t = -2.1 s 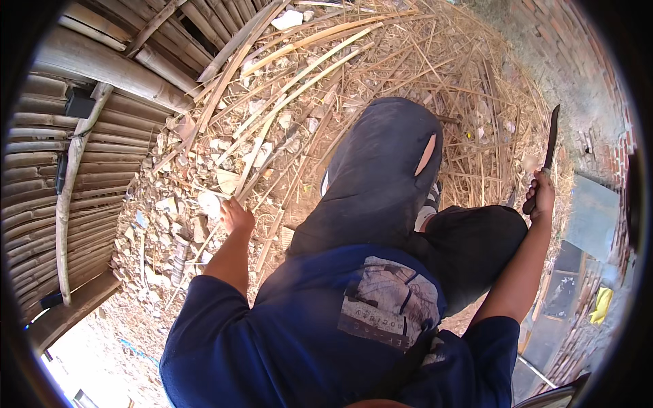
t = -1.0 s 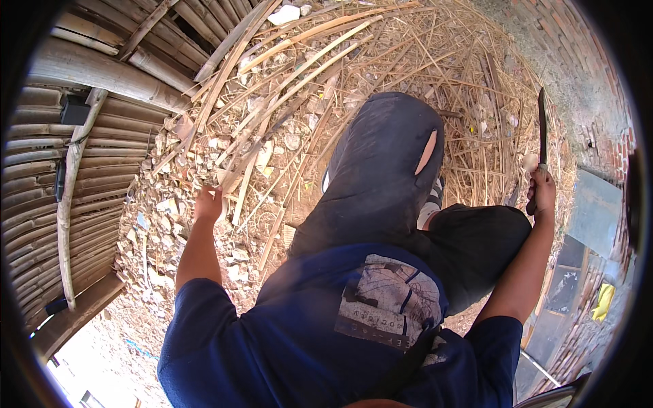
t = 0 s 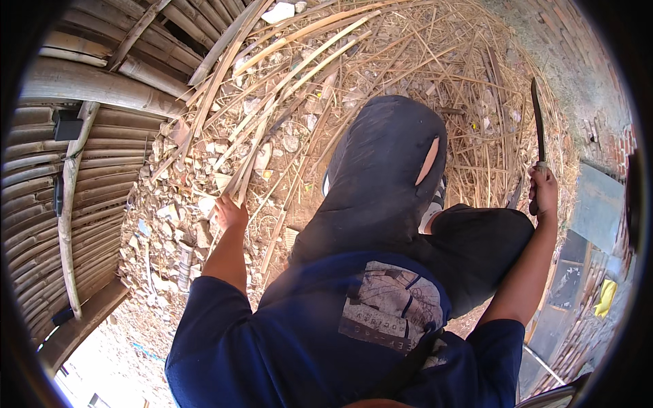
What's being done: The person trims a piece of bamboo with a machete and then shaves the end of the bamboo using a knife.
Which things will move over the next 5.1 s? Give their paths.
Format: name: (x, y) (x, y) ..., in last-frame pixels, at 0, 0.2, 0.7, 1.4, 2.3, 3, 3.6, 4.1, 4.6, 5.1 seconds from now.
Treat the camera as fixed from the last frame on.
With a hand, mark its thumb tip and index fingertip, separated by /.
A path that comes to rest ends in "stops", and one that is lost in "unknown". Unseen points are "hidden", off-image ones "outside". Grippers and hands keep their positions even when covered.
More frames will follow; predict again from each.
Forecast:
machete: (540, 141) (538, 135) (535, 136) (529, 135) (509, 111) (516, 121) (525, 128) (541, 143) (500, 78) (425, 61)
long flat tan bamboo strip: (217, 78) (217, 78) (217, 78) (217, 78) (223, 56) outside (473, 21) (475, 39) (436, 19) (400, 16)
left hand: (241, 204)/(225, 198) (235, 204)/(227, 198) (220, 187)/(205, 178) (225, 139)/(208, 134) (189, 138)/(186, 127) unknown
right hand: (532, 169)/(533, 171) (530, 164)/(532, 167) (529, 166)/(530, 167) (525, 163)/(526, 164) (513, 153)/(513, 151) (514, 161)/(515, 157) (520, 169)/(524, 161) (529, 180)/(525, 170) (476, 123)/(477, 119) (419, 120)/(423, 112)

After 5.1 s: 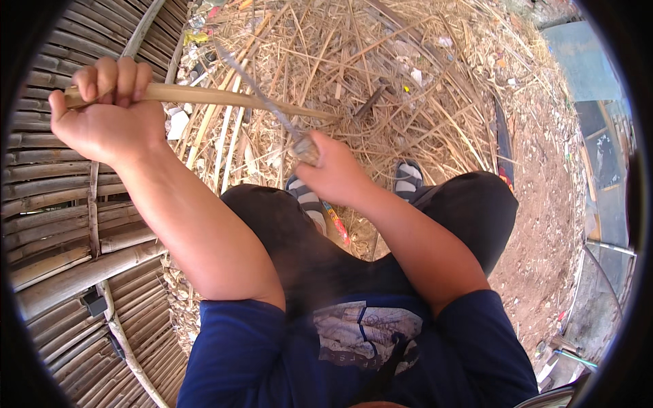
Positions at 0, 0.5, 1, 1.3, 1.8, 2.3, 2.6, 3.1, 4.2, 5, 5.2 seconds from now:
machete: (269, 104) (254, 113) (269, 114) (317, 121) (307, 121) (311, 123) (276, 113) (338, 129) (325, 129) (241, 115) (322, 126)
long flat tan bamboo strip: (209, 96) (208, 99) (212, 96) (218, 105) (218, 106) (219, 105) (211, 97) (214, 90) (220, 96) (215, 104) (217, 106)
left hand: (65, 93)/(94, 98) (60, 103)/(88, 97) (63, 98)/(90, 88) (60, 125)/(87, 103) (63, 125)/(88, 105) (61, 124)/(92, 103) (60, 107)/(91, 92) (73, 58)/(91, 75) (69, 72)/(88, 92) (61, 107)/(94, 98) (62, 108)/(93, 98)
right hand: (303, 165)/(308, 148) (298, 172)/(304, 155) (297, 166)/(301, 147) (324, 164)/(331, 153) (322, 166)/(328, 154) (322, 166)/(329, 151) (298, 167)/(305, 154) (334, 164)/(342, 158) (326, 161)/(334, 150) (289, 167)/(294, 154) (325, 166)/(331, 157)

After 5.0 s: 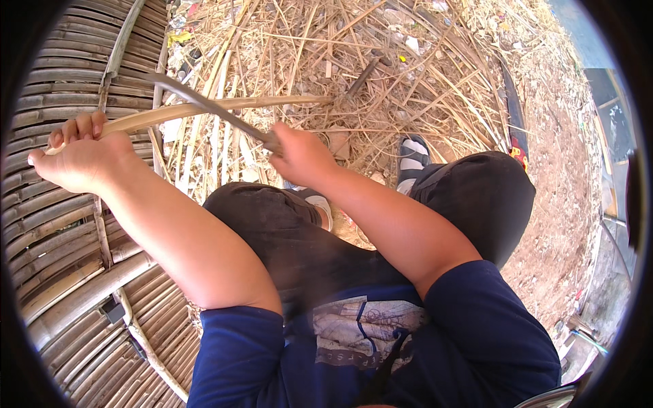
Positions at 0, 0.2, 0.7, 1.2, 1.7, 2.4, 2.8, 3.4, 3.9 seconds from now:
machete: (219, 112) (312, 109) (273, 109) (334, 102) (290, 82) (271, 85) (312, 102) (291, 93) (318, 106)
long flat tan bamboo strip: (189, 108) (190, 109) (189, 100) (187, 106) (170, 96) (178, 96) (187, 77) (182, 88) (181, 85)
left hand: (39, 157)/(63, 141) (39, 159)/(62, 142) (33, 146)/(60, 127) unknown
right hand: (277, 158)/(281, 144) (319, 151)/(325, 140) (300, 156)/(306, 139) (335, 144)/(341, 138) (292, 127)/(300, 125) (288, 135)/(297, 122) (313, 140)/(321, 133) (303, 142)/(307, 133) (319, 146)/(326, 140)

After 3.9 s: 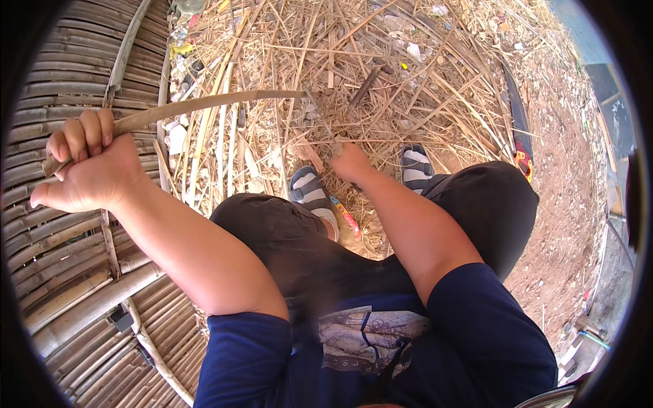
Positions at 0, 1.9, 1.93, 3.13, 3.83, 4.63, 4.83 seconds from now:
machete: (321, 118) (256, 113) (248, 114) (294, 135) (324, 112) (346, 86) (299, 65)
long flat tan bamboo strip: (184, 106) (191, 118) (190, 117) (186, 113) (182, 118) (178, 121) (173, 117)
left hand: (35, 207)/(70, 150) (46, 164)/(69, 161) (46, 164)/(69, 161) (30, 184)/(66, 155) (27, 199)/(41, 198) (21, 176)/(45, 161) (17, 208)/(48, 170)
right hand: (324, 158)/(330, 152) (281, 163)/(285, 149) (276, 163)/(281, 147) (315, 170)/(320, 156) (337, 138)/(341, 144) (356, 116)/(366, 109) (317, 110)/(324, 99)

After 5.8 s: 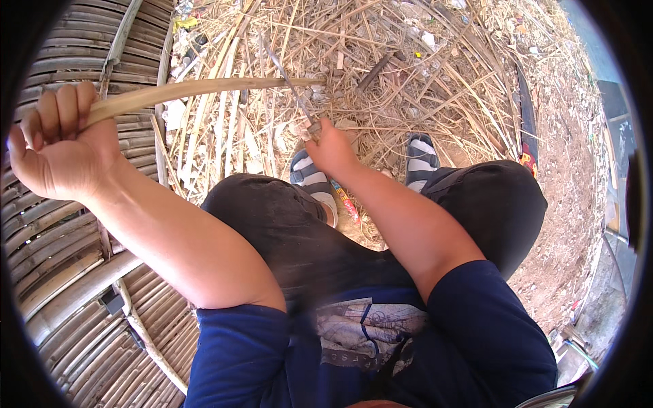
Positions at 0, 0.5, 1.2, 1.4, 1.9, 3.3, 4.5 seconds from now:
machete: (293, 90) (289, 101) (288, 96) (258, 95) (291, 97) (302, 99) (314, 107)
long flat tan bamboo strip: (179, 90) (181, 95) (182, 105) (177, 103) (179, 104) (181, 102) (182, 108)
right hand: (305, 141)/(313, 130) (300, 141)/(306, 127) (308, 141)/(316, 128) (282, 143)/(288, 130) (309, 143)/(318, 132) (311, 141)/(319, 131) (329, 147)/(338, 138)

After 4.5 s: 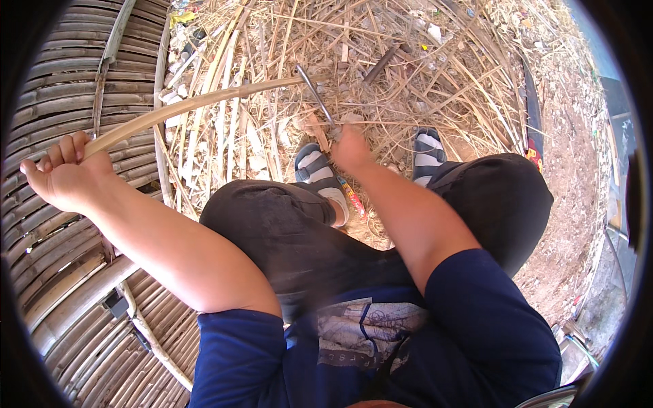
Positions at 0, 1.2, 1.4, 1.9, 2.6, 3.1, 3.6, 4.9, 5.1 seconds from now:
machete: (319, 102) (212, 106) (318, 100) (260, 108) (273, 111) (279, 103) (330, 102) (304, 103) (339, 103)
left hand: (29, 160)/(49, 167) (38, 149)/(47, 164) (33, 155)/(49, 166) (34, 153)/(49, 164) (38, 154)/(51, 166) (40, 155)/(52, 165) (43, 149)/(56, 157) (41, 154)/(56, 165) (41, 148)/(56, 157)
right hand: (336, 143)/(344, 133) (265, 150)/(267, 134) (324, 143)/(334, 133) (305, 143)/(311, 132) (306, 148)/(314, 133) (295, 141)/(302, 128) (332, 139)/(343, 132) (324, 144)/(328, 134) (350, 143)/(358, 136)

